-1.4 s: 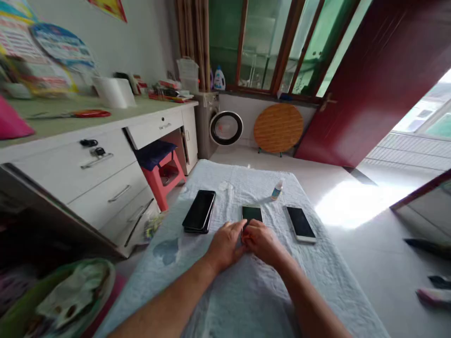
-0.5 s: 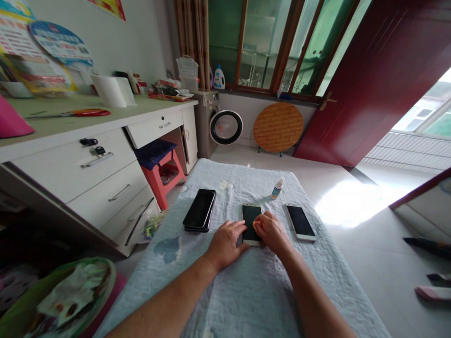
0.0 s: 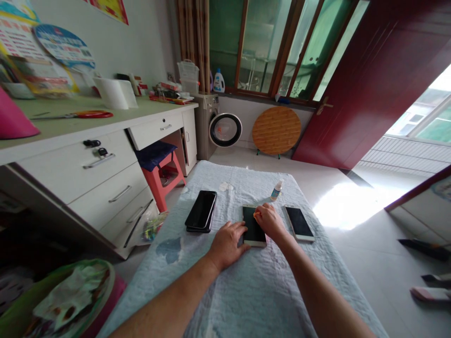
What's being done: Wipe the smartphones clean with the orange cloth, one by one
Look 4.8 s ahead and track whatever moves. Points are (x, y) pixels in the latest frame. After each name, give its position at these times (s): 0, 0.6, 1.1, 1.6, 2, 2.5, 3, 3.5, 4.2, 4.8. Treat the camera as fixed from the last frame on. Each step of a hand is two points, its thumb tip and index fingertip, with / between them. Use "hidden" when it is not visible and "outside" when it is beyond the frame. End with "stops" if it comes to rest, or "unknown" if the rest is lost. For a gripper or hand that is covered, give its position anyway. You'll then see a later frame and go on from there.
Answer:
small orange cloth: (256, 215) hidden hidden hidden (242, 208) (244, 201) (246, 220) (252, 244) stops
left hand: (250, 247)/(249, 230) (253, 247)/(249, 230) (246, 244)/(242, 213) (246, 245)/(243, 215) (247, 243)/(250, 231) (248, 243)/(251, 231) (249, 243)/(252, 231) (250, 242)/(251, 231) (247, 235)/(252, 231) (249, 245)/(252, 232)
right hand: (257, 213)/(256, 216) (242, 207)/(240, 211) (242, 232)/(243, 237) (242, 223)/(243, 227) (243, 210)/(242, 215) (243, 204)/(243, 208) (247, 222)/(246, 228) (252, 244)/(249, 246) (255, 242)/(251, 242) (254, 241)/(250, 240)

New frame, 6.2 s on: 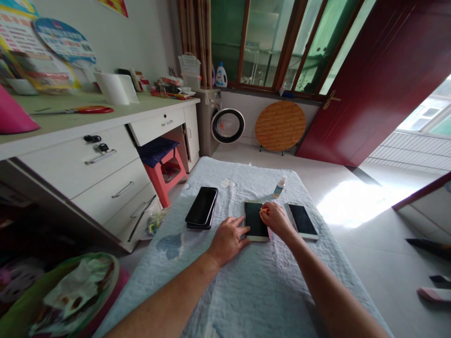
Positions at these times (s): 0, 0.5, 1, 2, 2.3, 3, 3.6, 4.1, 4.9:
small orange cloth: (263, 213) (257, 197) (242, 198) (246, 232) (251, 216) (251, 202) (255, 230) (258, 204) (271, 249)
left hand: (252, 242)/(252, 229) (253, 242)/(252, 229) (252, 242)/(251, 229) (251, 239)/(247, 216) (250, 240)/(252, 219) (253, 241)/(253, 231) stops
right hand: (264, 212)/(262, 211) (258, 199)/(254, 199) (244, 200)/(238, 197) (249, 233)/(245, 237) (252, 217)/(249, 221) (253, 199)/(249, 202) (255, 232)/(251, 235) (258, 204)/(255, 205) (275, 249)/(266, 249)

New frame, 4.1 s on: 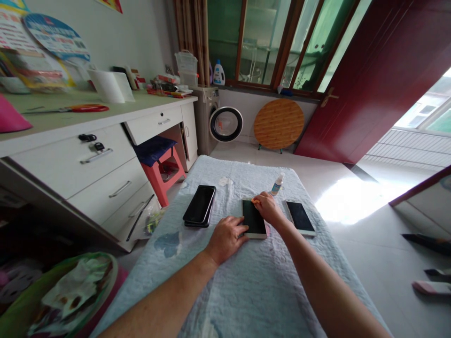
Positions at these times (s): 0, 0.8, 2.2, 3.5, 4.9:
small orange cloth: (256, 202) (268, 246) (266, 225) (263, 227) (254, 226)
left hand: (249, 238)/(250, 228) (247, 238)/(249, 228) (254, 237)/(250, 224) (245, 222)/(241, 223) (249, 239)/(246, 225)
right hand: (255, 202)/(253, 202) (272, 245)/(263, 246) (263, 223)/(263, 221) (260, 222)/(260, 221) (255, 227)/(250, 228)

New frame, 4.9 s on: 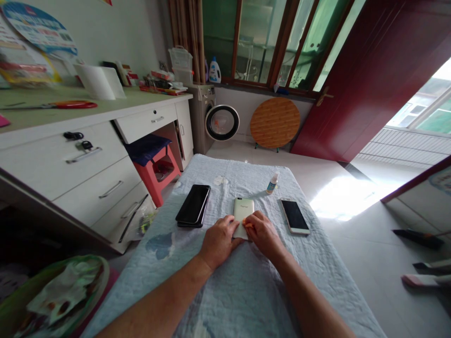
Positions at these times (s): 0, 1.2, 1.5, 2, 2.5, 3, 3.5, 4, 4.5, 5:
left hand: (243, 239)/(241, 225) (245, 238)/(242, 224) (244, 238)/(242, 224) (245, 238)/(242, 225) (244, 238)/(242, 224) (244, 238)/(242, 224) (245, 232)/(247, 222) (239, 228)/(243, 225) (244, 230)/(240, 227) (245, 236)/(239, 216)
right hand: (249, 227)/(244, 228) (250, 226)/(246, 219) (251, 224)/(248, 220) (254, 221)/(253, 218) (252, 229)/(247, 221) (249, 230)/(248, 221) (248, 227)/(246, 228) (249, 227)/(247, 225) (248, 224)/(247, 224) (251, 219)/(246, 221)

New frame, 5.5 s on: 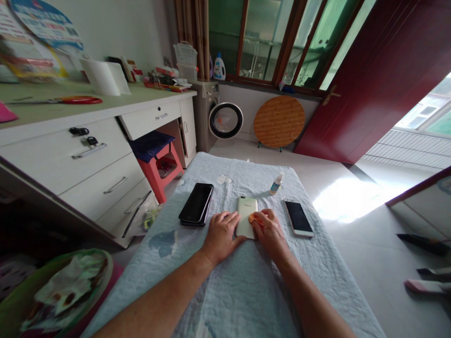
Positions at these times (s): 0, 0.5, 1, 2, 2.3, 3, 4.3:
small orange cloth: (254, 219) (252, 236) (254, 213) (252, 225) (249, 227) (244, 200) (260, 219)
right hand: (254, 221)/(251, 220) (254, 236)/(244, 238) (257, 215)/(250, 213) (252, 229)/(246, 226) (251, 229)/(244, 229) (245, 199)/(240, 198) (258, 217)/(256, 218)

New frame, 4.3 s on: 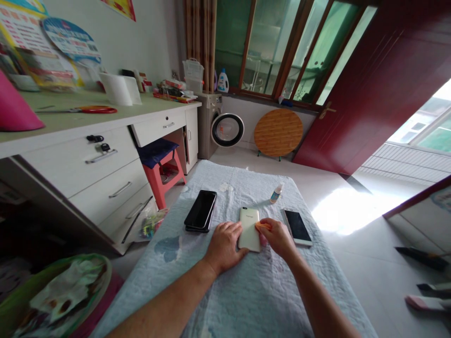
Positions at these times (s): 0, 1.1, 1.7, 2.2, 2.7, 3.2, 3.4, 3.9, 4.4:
small orange cloth: (261, 227) (261, 235) (254, 207) (244, 204) (239, 208) (239, 220) (239, 225) (239, 242) (241, 246)
left hand: (249, 251)/(246, 228) (248, 251)/(246, 228) (249, 252)/(246, 229) (249, 252)/(245, 231) (247, 251)/(244, 228) (245, 250)/(232, 211) (244, 249)/(233, 211) (244, 253)/(240, 217) (247, 259)/(248, 226)
right hand: (259, 225)/(258, 226) (262, 235)/(257, 231) (258, 207)/(252, 204) (248, 205)/(242, 200) (241, 207)/(237, 210) (239, 220)/(238, 227) (239, 230)/(236, 236) (242, 243)/(236, 249) (244, 246)/(237, 249)

